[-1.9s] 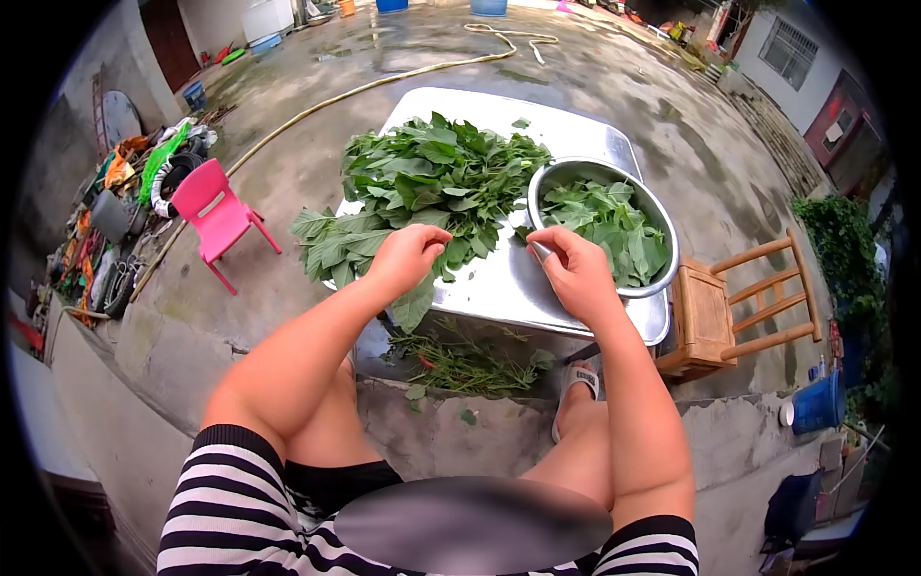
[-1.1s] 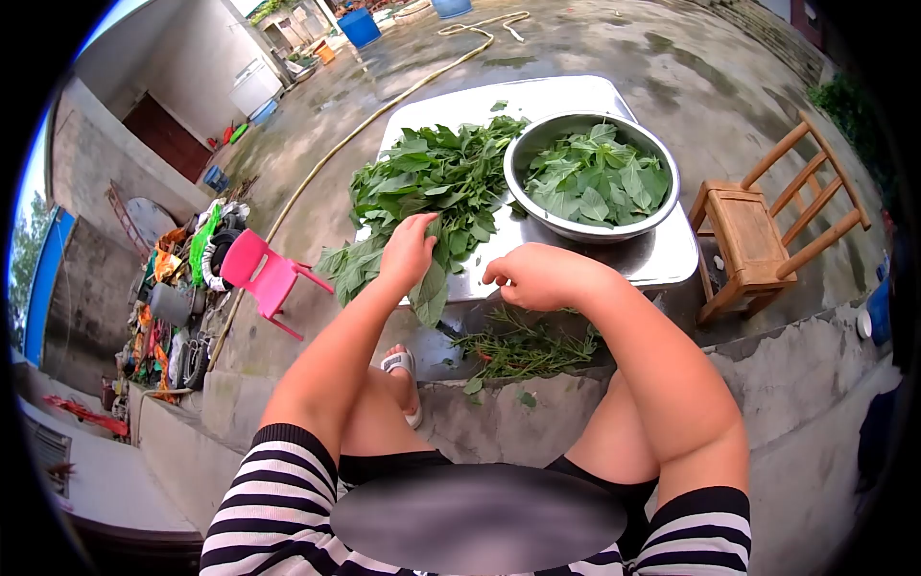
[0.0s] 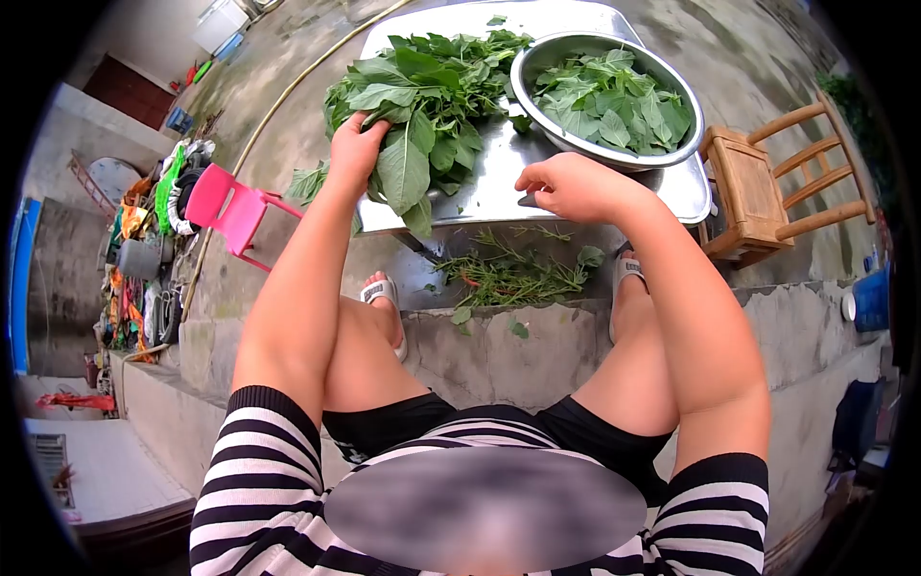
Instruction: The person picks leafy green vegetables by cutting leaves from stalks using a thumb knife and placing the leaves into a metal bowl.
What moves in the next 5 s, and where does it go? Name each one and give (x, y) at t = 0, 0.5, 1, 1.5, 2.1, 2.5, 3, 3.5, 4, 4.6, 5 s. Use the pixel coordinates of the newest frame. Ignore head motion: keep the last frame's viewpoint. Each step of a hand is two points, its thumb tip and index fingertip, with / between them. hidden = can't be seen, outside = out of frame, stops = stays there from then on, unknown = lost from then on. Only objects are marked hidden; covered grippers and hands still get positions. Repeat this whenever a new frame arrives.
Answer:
leafy green stalk: (403, 122) (402, 136) (425, 143) (418, 117) (328, 114) (351, 136) (455, 193) (437, 186) (444, 190) (450, 202) (449, 203)
left hand: (388, 119)/(388, 109) (365, 157)/(382, 133) (432, 157)/(430, 146) (396, 106)/(396, 99) (322, 125)/(326, 120) (339, 154)/(340, 148) (447, 233)/(441, 223) (391, 141)/(368, 128) (416, 134)/(436, 135) (448, 151)/(466, 151) (447, 155)/(461, 159)
right hand: (544, 195)/(523, 187) (539, 199)/(521, 190) (536, 201)/(517, 194) (531, 196)/(510, 190) (527, 198)/(507, 190) (518, 179)/(501, 173) (456, 156)/(436, 145) (461, 178)/(451, 162) (475, 148)/(462, 127) (493, 154)/(462, 123) (491, 154)/(461, 137)

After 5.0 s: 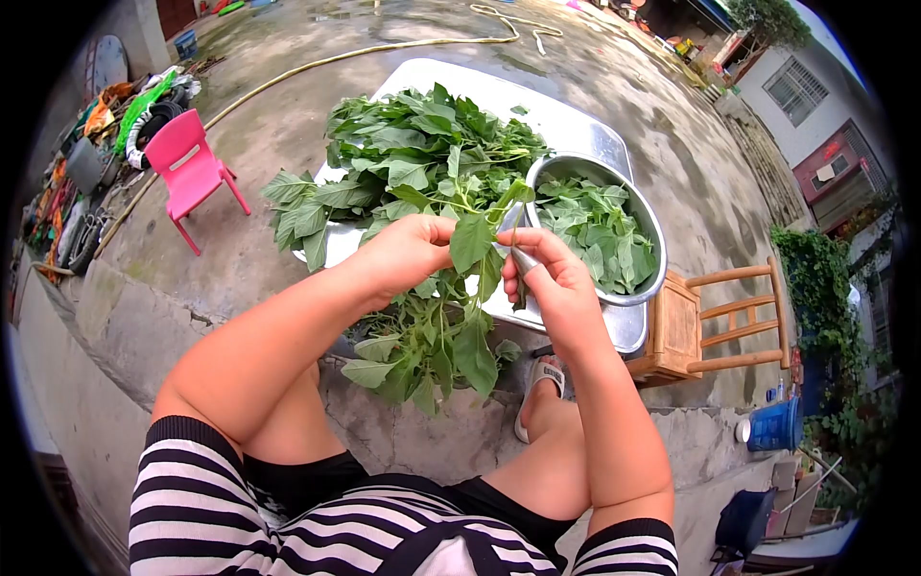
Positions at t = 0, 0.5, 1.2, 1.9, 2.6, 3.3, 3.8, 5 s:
leafy green stalk: (450, 288) (449, 283) (455, 290) (451, 290) (456, 291) (438, 310) (443, 312) (450, 304)
small bunch of green leaves: hidden hidden (506, 275) (528, 278) (539, 271) (553, 268) hidden hidden
left hand: (480, 251)/(487, 259) (482, 247)/(489, 248) (483, 273)/(481, 256) (476, 260)/(474, 246) (475, 259)/(484, 261) (465, 283)/(457, 303) (464, 286)/(461, 308) (486, 257)/(474, 265)
right hand: (520, 268)/(499, 241) (523, 275)/(497, 250) (532, 239)/(517, 221) (534, 244)/(517, 229) (546, 247)/(531, 229) (577, 253)/(567, 223) (529, 281)/(509, 254) (519, 271)/(503, 250)

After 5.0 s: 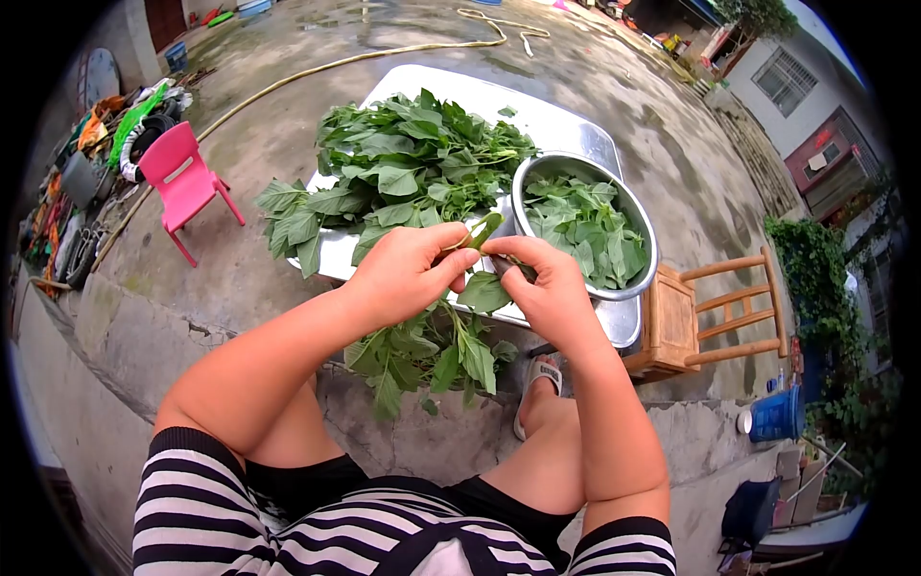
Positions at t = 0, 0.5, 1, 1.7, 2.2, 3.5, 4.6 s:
leafy green stalk: (439, 302) (429, 295) (433, 295) (422, 281) (413, 286) stops
green leaf: (485, 292) (514, 284) (485, 292) (585, 213) hidden hidden hidden
left hand: (472, 255)/(461, 264) (453, 226)/(445, 243) (461, 233)/(456, 247) (450, 213)/(452, 223) (437, 208)/(439, 221) (443, 214)/(446, 228) (422, 194)/(425, 207)
right hand: (506, 269)/(489, 248) (536, 270)/(517, 235) (498, 267)/(482, 244) (607, 216)/(609, 194) (528, 253)/(510, 224) (473, 279)/(468, 264) (538, 243)/(525, 241)

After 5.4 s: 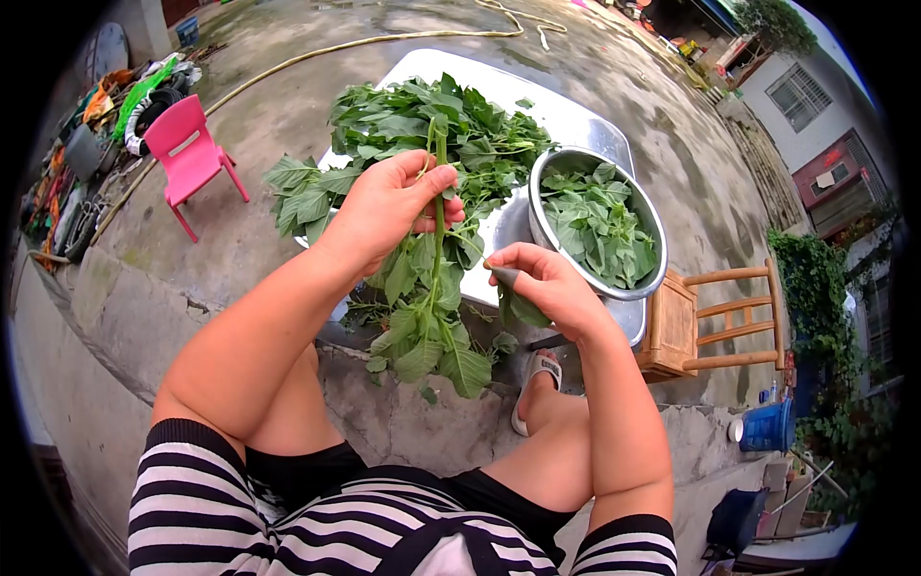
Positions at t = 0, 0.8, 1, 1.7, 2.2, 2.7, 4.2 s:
leafy green stalk: (436, 266) (436, 274) (434, 267) (422, 279) (420, 278) (426, 286) (443, 284)
handful of green leaves: (521, 304) (535, 285) (505, 296) (499, 303) (504, 317) (517, 269) hidden
left hand: (451, 166)/(452, 183) (462, 192)/(449, 204) (473, 203)/(456, 205) (477, 214)/(451, 215) (471, 210)/(448, 212) (469, 248)/(462, 238) (464, 233)/(456, 234)
right hand: (503, 275)/(490, 267) (527, 243)/(513, 235) (491, 268)/(474, 253) (482, 274)/(470, 270) (493, 283)/(473, 277) (508, 269)/(491, 258) (488, 274)/(468, 260)

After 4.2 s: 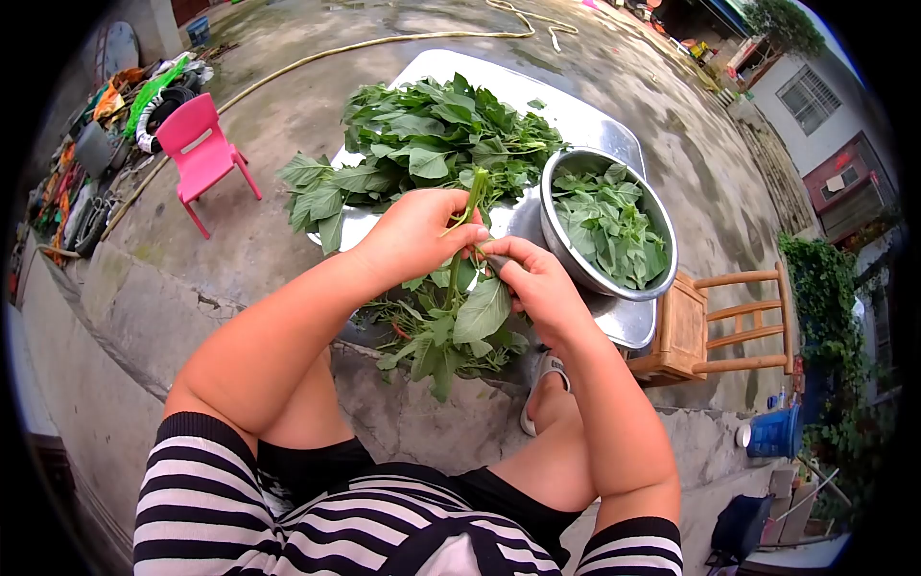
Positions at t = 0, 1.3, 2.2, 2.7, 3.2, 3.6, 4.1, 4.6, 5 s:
leafy green stalk: (455, 281) (453, 268) (475, 263) (479, 256) (479, 255) (482, 257) (464, 252) stops
handful of green leaves: hidden hidden hidden hidden hidden hidden (561, 219) (559, 260) (547, 264)
left hand: (476, 231)/(469, 231) (458, 189)/(452, 195) (485, 212)/(490, 214) (488, 204)/(490, 211) (495, 219)/(495, 223) (498, 237)/(495, 234) (470, 193)/(475, 202) stops
right hand: (500, 272)/(480, 257) (538, 260)/(515, 230) (511, 257)/(493, 231) (518, 258)/(498, 234) (509, 250)/(493, 242) (508, 251)/(498, 245) (598, 226)/(585, 209) (547, 267)/(523, 239) (527, 268)/(510, 249)

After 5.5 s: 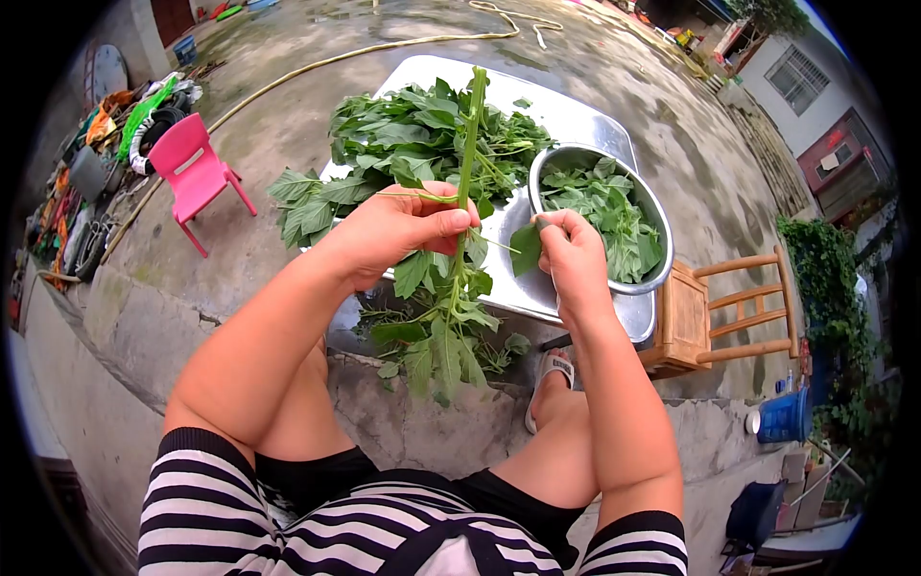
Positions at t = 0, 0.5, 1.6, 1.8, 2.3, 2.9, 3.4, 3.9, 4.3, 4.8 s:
leafy green stalk: (458, 252) (444, 244) (469, 238) (467, 236) (461, 233) (445, 232) (446, 229) (457, 237) (446, 239) (440, 238)
handful of green leaves: (527, 248) (528, 282) (515, 256) (517, 251) (560, 227) hidden hidden hidden hidden hidden
broad green leaf: hidden hidden hidden hidden (510, 265) (507, 283) (513, 284) (593, 208) (604, 198) (609, 203)
left hand: (469, 217)/(475, 221) (442, 194)/(453, 197) (463, 204)/(471, 209) unknown
right hand: (540, 228)/(532, 224) (519, 254)/(500, 238) (489, 256)/(491, 243) (489, 247)/(492, 238) (581, 205)/(575, 198) (540, 255)/(514, 230) (513, 254)/(495, 245) (605, 202)/(604, 174) (621, 209)/(618, 184) (507, 260)/(490, 229)

